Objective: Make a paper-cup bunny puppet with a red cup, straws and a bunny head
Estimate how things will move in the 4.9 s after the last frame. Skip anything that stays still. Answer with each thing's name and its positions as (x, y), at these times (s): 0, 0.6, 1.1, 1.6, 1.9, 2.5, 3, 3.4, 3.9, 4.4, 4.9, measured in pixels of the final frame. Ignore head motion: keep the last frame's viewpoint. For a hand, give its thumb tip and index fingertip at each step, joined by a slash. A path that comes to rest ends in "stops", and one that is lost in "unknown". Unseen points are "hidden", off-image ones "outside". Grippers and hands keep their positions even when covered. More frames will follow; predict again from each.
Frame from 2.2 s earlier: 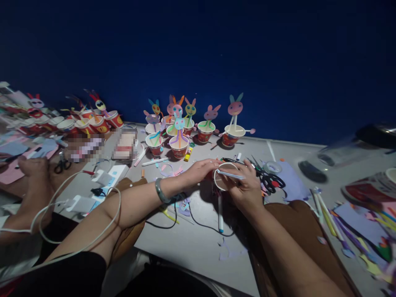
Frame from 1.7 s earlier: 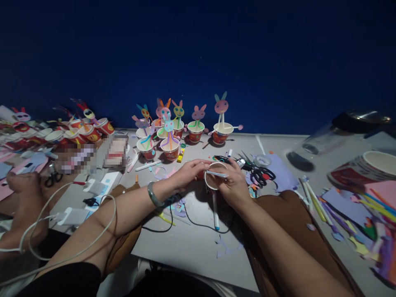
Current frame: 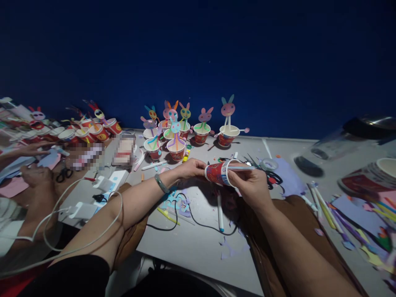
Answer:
red paper cup with straws: (222, 173) (220, 158) (220, 158) (223, 162) (224, 163) (223, 163) (223, 166) (223, 163) (224, 164) (219, 161) (212, 163)
left hand: (214, 178)/(211, 175) (215, 166)/(213, 165) unknown
right hand: (225, 169)/(222, 168) (245, 161)/(243, 154) (236, 162)/(237, 158) (239, 163)/(241, 166) (240, 163)/(242, 167) (243, 161)/(249, 168) (238, 164)/(238, 166) (241, 162)/(238, 160) (241, 163)/(239, 160) (234, 168)/(232, 156) (224, 177)/(221, 170)

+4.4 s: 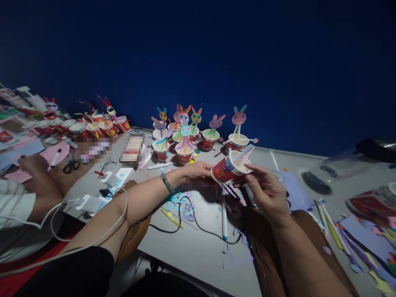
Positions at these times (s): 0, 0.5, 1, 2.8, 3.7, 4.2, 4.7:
red paper cup with straws: (230, 168) (221, 170) (221, 171) (229, 166) (229, 168) (231, 172) (233, 172)
left hand: (222, 181)/(223, 179) (208, 176)/(210, 175) (208, 176)/(206, 173) (221, 177)/(221, 174) (216, 167)/(212, 167) (214, 169)/(214, 171) (214, 170)/(216, 172)
right hand: (245, 177)/(243, 165) (233, 185)/(230, 178) (228, 184)/(224, 179) (238, 177)/(252, 167) (242, 171)/(245, 170) (241, 172)/(243, 172) (244, 172)/(246, 169)

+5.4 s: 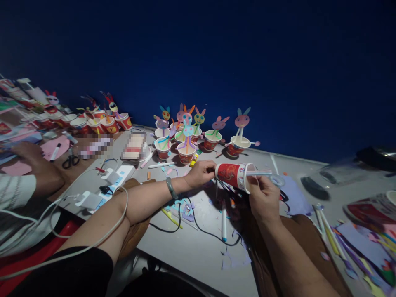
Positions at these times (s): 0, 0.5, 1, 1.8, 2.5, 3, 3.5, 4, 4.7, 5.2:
red paper cup with straws: (235, 176) (233, 174) (230, 169) (230, 172) (230, 171) (231, 172) (233, 173) (235, 176) (233, 174) (230, 172)
right hand: (248, 174)/(244, 180) (247, 172)/(241, 175) (231, 183)/(242, 171) (232, 181)/(232, 175) (240, 177)/(232, 173) (239, 177)/(237, 176) unknown

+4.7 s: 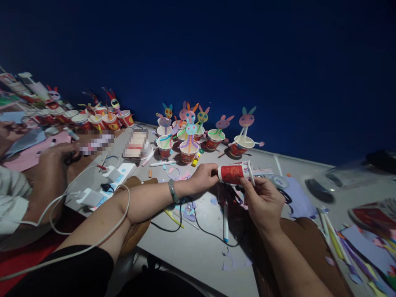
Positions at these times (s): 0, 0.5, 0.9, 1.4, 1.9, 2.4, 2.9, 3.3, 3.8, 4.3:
left hand: (221, 176)/(217, 178) (219, 175)/(217, 174) (217, 173)/(216, 173) (218, 174)/(214, 175) (221, 176)/(219, 176) (227, 175)/(223, 173) (228, 187)/(227, 182) (226, 187)/(229, 183) (227, 187)/(228, 182) (220, 155)/(221, 157)
right hand: (241, 178)/(244, 180) (235, 182)/(239, 181) (244, 182)/(239, 179) (244, 180)/(242, 182) (243, 183)/(243, 181) (244, 185)/(278, 178) (227, 187)/(239, 170) (227, 186)/(239, 175) (228, 183)/(236, 171) (225, 185)/(231, 171)

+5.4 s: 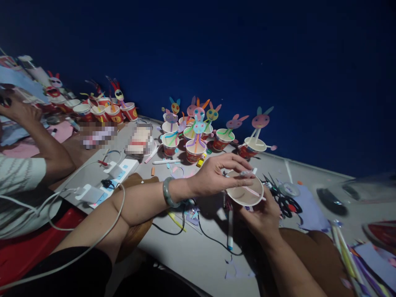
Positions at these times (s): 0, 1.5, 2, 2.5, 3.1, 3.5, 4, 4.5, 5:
red paper cup with straws: hidden (241, 184) (237, 185) (244, 187) (252, 190) (254, 189) stops
left hand: (256, 184)/(253, 179) (250, 178)/(242, 175) (251, 172)/(241, 169) (254, 181)/(242, 176) (255, 181)/(247, 177) (256, 182)/(249, 178) (255, 182)/(250, 180) (256, 181)/(248, 177) (251, 184)/(253, 179)

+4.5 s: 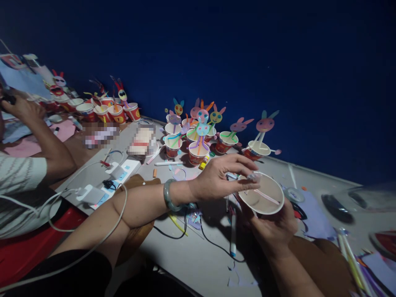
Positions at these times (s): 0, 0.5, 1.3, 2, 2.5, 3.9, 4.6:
red paper cup with straws: (260, 196) (261, 196) (257, 193) (262, 199) (262, 198) (261, 196) (254, 190)
left hand: (263, 187)/(255, 183) (259, 190)/(260, 185) (261, 187)/(255, 183) (262, 188)/(255, 185) (261, 190)/(260, 183) (259, 189)/(259, 186) (255, 184)/(252, 181)

